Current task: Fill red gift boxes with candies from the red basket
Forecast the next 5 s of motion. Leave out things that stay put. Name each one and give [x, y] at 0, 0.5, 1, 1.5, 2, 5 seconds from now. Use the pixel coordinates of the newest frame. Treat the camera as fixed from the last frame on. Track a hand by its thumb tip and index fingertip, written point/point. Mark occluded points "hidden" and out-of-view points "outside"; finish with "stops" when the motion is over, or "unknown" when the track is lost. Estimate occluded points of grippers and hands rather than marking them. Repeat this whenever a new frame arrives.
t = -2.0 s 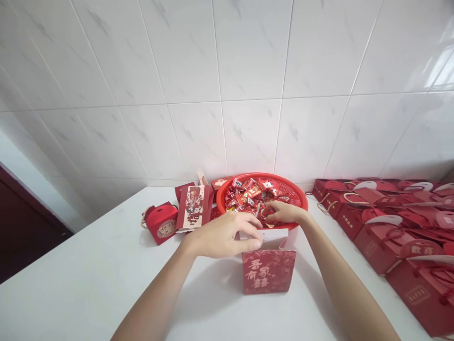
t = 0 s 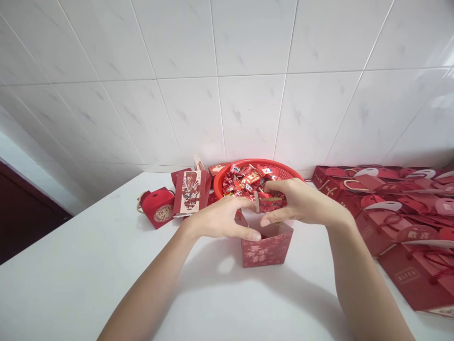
left hand: [263, 240]/[260, 222] [263, 241]/[263, 224] [263, 233]/[269, 215] [248, 216]/[259, 212] [255, 225]/[256, 228] [203, 187]/[186, 168]
right hand: [257, 223]/[280, 203] [255, 215]/[277, 207] [265, 203]/[273, 203] [272, 209]/[290, 211] [279, 216]/[290, 217] [275, 233]/[263, 227]

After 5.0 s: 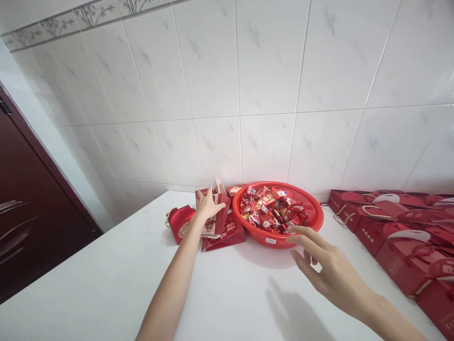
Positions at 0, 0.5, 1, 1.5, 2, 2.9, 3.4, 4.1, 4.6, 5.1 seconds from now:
red gift box with couple illustration: [212, 214] [235, 192] [271, 219] [289, 265] [288, 267] [288, 261] stops
right hand: [296, 251]/[284, 245] [246, 229]/[258, 224] [299, 200]/[314, 222] [282, 234]/[303, 242] [288, 238]/[305, 244] [287, 203]/[287, 203] [287, 203]/[287, 204] [288, 194]/[287, 200] [289, 198]/[289, 197] [289, 198]/[290, 198]

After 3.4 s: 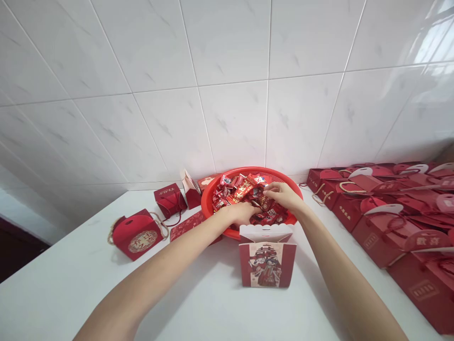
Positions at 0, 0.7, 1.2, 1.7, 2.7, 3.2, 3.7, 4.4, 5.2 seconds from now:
handful of red wrapped candies: [264, 199] [265, 198] [266, 197] [265, 196] [267, 194] [263, 195] [264, 195] [269, 191] [273, 190]
left hand: [251, 227]/[260, 219] [249, 193]/[252, 191] [257, 212]/[263, 205] [258, 225]/[266, 220] [257, 204]/[261, 200] [264, 186]/[264, 176] [255, 172]/[261, 167] [267, 179]/[266, 183] [255, 192]/[266, 193]
right hand: [264, 192]/[264, 193] [264, 183]/[264, 189] [265, 186]/[265, 186] [265, 187]/[266, 186] [267, 187]/[268, 186] [261, 193]/[261, 188] [261, 187]/[264, 189] [267, 183]/[276, 185] [274, 180]/[280, 183]

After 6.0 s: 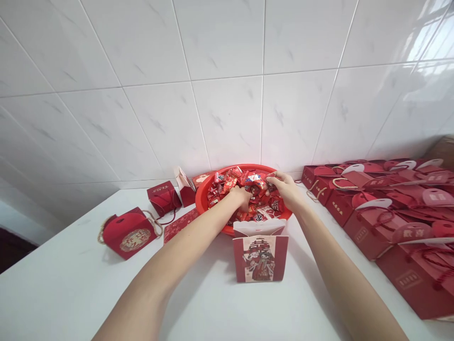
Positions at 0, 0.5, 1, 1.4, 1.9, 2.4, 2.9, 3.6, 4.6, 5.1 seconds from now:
left hand: [245, 215]/[251, 199] [244, 208]/[250, 200] [242, 197]/[248, 197] [242, 181]/[243, 180] [240, 172]/[239, 165] [243, 175]/[246, 173] [239, 184]/[245, 170] [247, 179]/[251, 169] unknown

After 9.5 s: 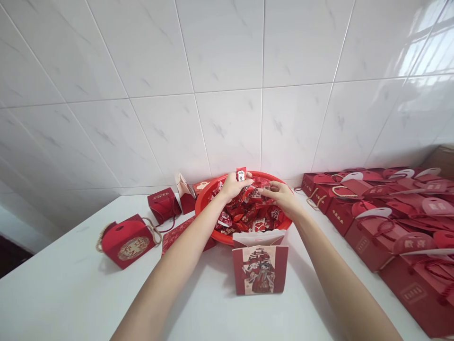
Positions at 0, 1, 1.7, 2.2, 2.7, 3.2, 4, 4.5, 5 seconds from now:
handful of red wrapped candies: [264, 194] [268, 189] [275, 182] [275, 181] [273, 183] [274, 181] [274, 177] [259, 214] [258, 225]
left hand: [254, 181]/[251, 177] [238, 184]/[242, 179] [258, 221]/[263, 200] [255, 203]/[257, 203] [253, 193]/[257, 192] [252, 180]/[253, 175] [254, 234]/[262, 239] [260, 258]/[255, 232] [260, 263]/[251, 231]
right hand: [258, 189]/[261, 189] [264, 185]/[268, 183] [272, 178]/[279, 179] [273, 179]/[279, 179] [271, 179]/[277, 179] [273, 177]/[277, 177] [275, 169]/[278, 165] [263, 220]/[260, 213] [265, 229]/[255, 232]

